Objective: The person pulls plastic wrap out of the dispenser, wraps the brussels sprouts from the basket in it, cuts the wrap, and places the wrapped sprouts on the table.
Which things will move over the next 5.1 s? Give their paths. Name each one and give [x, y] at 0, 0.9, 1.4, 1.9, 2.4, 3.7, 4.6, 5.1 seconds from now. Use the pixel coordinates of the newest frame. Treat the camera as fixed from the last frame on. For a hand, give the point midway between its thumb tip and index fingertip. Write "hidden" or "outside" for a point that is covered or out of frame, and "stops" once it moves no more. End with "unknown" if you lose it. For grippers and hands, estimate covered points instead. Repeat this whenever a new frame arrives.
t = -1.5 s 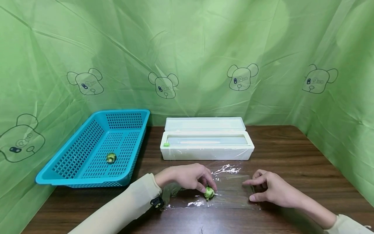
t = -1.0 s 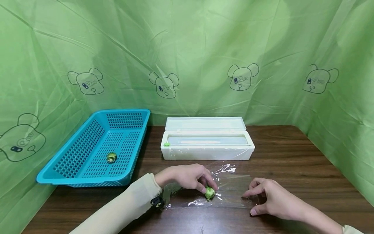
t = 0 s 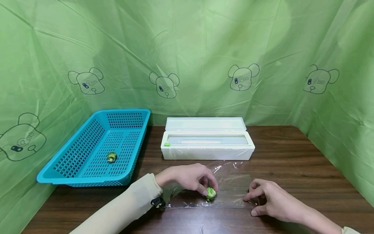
sheet of clear plastic wrap: [219, 184] [212, 184] [211, 183] [211, 180] [210, 179] [209, 178] [210, 175] [210, 174]
left hand: [211, 196] [196, 194] [169, 209] [170, 196] [170, 189] [181, 182] [209, 193] [208, 187]
right hand: [247, 210] [248, 209] [252, 209] [253, 199] [248, 191] [249, 188] [214, 196] [211, 193]

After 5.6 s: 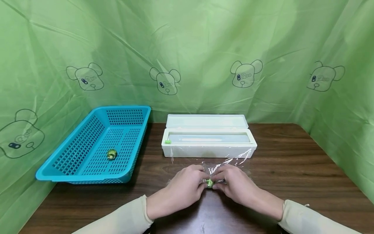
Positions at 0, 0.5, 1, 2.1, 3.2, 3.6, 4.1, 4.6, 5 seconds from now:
brussels sprout: [210, 183] [209, 181] [209, 180] [208, 175] [207, 169] stops
left hand: [208, 184] [209, 183] [207, 181] [208, 177] [206, 172] [205, 170] stops
right hand: [211, 186] [210, 182] [210, 182] [208, 176] [208, 170] stops

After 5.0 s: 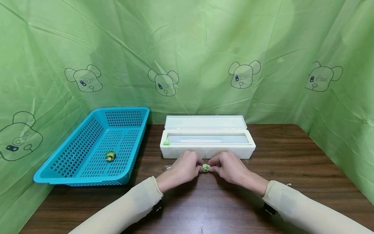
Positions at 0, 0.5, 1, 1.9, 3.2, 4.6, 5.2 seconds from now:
green slide cutter of the dispenser: [167, 143] [167, 143] [167, 143] [167, 143] [163, 144] [167, 143] [187, 143]
left hand: [203, 170] [203, 169] [202, 167] [169, 142] [167, 143] stops
right hand: [208, 170] [209, 171] [211, 172] [176, 146] [163, 143] [165, 144] [185, 145]

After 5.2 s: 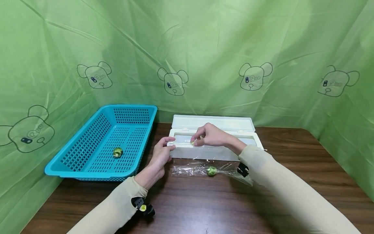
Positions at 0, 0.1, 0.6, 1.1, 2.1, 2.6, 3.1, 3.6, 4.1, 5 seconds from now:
green slide cutter of the dispenser: [194, 143] [195, 144] [200, 144] [211, 144] [242, 146] [250, 146] [252, 146] [259, 147] stops
right hand: [192, 145] [194, 145] [200, 146] [209, 147] [240, 148] [249, 149] [251, 148] [257, 148] [263, 145] [257, 158]

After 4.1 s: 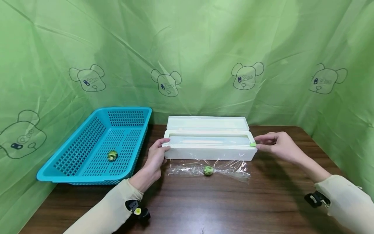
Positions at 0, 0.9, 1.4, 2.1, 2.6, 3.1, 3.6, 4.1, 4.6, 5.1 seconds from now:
left hand: [168, 144] [167, 149] [172, 151] [172, 153] [170, 155] [171, 156] [175, 163] [174, 166] stops
right hand: [256, 144] [251, 156] [248, 154] [246, 155] [247, 159] [246, 162] [245, 165] [244, 173] [245, 179] [245, 175]

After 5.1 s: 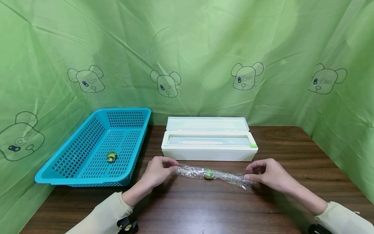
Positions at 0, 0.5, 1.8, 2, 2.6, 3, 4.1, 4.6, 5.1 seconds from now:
brussels sprout: [209, 174] [209, 174] [207, 177] [207, 177] [207, 177] [207, 177] [208, 182] stops
sheet of clear plastic wrap: [212, 174] [212, 174] [209, 177] [209, 177] [209, 177] [209, 178] [216, 195] [216, 195] [215, 191]
left hand: [177, 168] [203, 171] [202, 181] [201, 180] [201, 182] [201, 181] [207, 180] [209, 182] [209, 183]
right hand: [245, 175] [220, 176] [213, 181] [214, 180] [213, 183] [214, 183] [220, 190] [220, 204] [218, 197]

